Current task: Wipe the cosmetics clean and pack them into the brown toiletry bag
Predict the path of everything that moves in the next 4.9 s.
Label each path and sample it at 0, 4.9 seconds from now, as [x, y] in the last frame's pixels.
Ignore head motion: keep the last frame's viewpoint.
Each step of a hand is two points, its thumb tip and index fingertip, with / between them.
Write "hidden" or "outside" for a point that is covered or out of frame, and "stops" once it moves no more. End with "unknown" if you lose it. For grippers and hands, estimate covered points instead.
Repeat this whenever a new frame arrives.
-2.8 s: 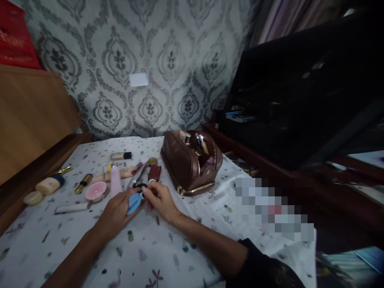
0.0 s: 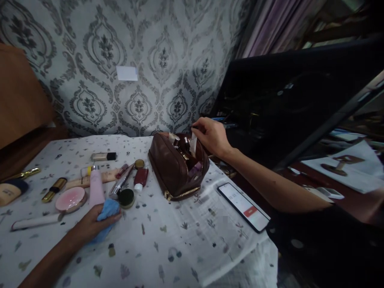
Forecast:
slim white bottle with dark cap: [193, 142] [178, 148]
right hand: [194, 130]/[193, 128] [199, 188]/[191, 180]

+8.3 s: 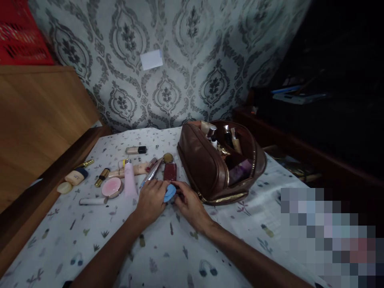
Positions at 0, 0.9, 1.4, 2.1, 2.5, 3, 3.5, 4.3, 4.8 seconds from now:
blue cleaning cloth: [170, 192] [168, 192] [168, 192] [168, 193] [168, 193] [167, 193] [167, 192] [134, 173] [163, 189]
round green jar with dark lid: [154, 192] [154, 192] [154, 192] [154, 192] [154, 192] [154, 192] [154, 192] [154, 192] [169, 198]
left hand: [160, 193]/[168, 187] [159, 193]/[167, 185] [158, 195]/[167, 185] [160, 194]/[167, 187] [160, 194]/[167, 187] [159, 194]/[167, 187] [160, 194]/[167, 186] [142, 168]/[142, 170] [165, 192]/[167, 185]
right hand: [178, 197]/[169, 183] [176, 197]/[168, 184] [177, 199]/[169, 184] [177, 198]/[168, 184] [176, 197]/[168, 184] [176, 198]/[167, 184] [176, 198]/[167, 184] [173, 196]/[168, 185] [168, 204]/[163, 190]

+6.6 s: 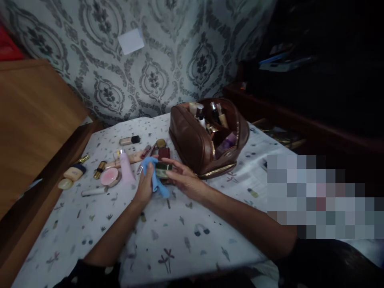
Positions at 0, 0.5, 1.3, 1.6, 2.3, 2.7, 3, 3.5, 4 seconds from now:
blue cleaning cloth: [153, 172] [154, 170] [156, 175] [153, 174] [167, 200] [191, 133] [197, 145] [194, 147] [189, 150]
round green jar with dark lid: [163, 170] [165, 172] [165, 174] [164, 174] [174, 161] [222, 112] [219, 132] hidden hidden
right hand: [165, 173]/[161, 162] [163, 175]/[163, 168] [164, 171]/[163, 170] [166, 175]/[162, 170] [177, 178]/[175, 148] [225, 118]/[221, 108] [222, 140]/[218, 132] [214, 148]/[210, 148] [231, 140]/[226, 142]

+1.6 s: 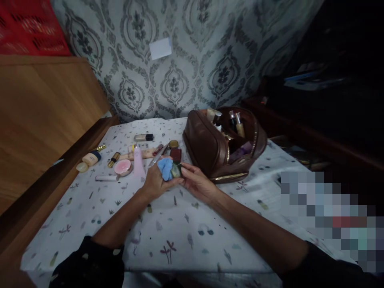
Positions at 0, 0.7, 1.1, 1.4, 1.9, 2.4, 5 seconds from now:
blue cleaning cloth: [166, 168] [181, 190] [212, 133] [213, 146] [210, 149] [205, 150] [204, 152]
round green jar with dark lid: [176, 170] [194, 155] [245, 118] [237, 138] hidden hidden hidden
left hand: [180, 177]/[173, 163] [192, 163]/[189, 180] [218, 137]/[209, 148] [202, 145]/[225, 138] [203, 146]/[224, 140] [197, 149]/[222, 138] [196, 151]/[222, 138]
right hand: [180, 170]/[175, 165] [196, 168]/[195, 144] [247, 123]/[243, 114] [238, 146]/[235, 138] [228, 154]/[224, 154] [247, 148]/[241, 149] [229, 136]/[232, 134]

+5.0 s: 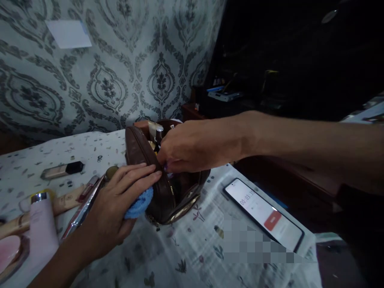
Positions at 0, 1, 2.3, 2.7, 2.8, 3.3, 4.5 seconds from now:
blue cleaning cloth: [140, 203] [142, 203] [136, 205] [135, 205] [135, 204] [132, 208] [125, 237]
left hand: [132, 199]/[161, 176] [133, 198]/[161, 177] [129, 200]/[160, 174] [129, 197]/[158, 176] [131, 197]/[158, 175] [127, 199]/[158, 175] [113, 247]/[128, 210]
right hand: [170, 168]/[173, 163] [169, 193]/[162, 184] unknown

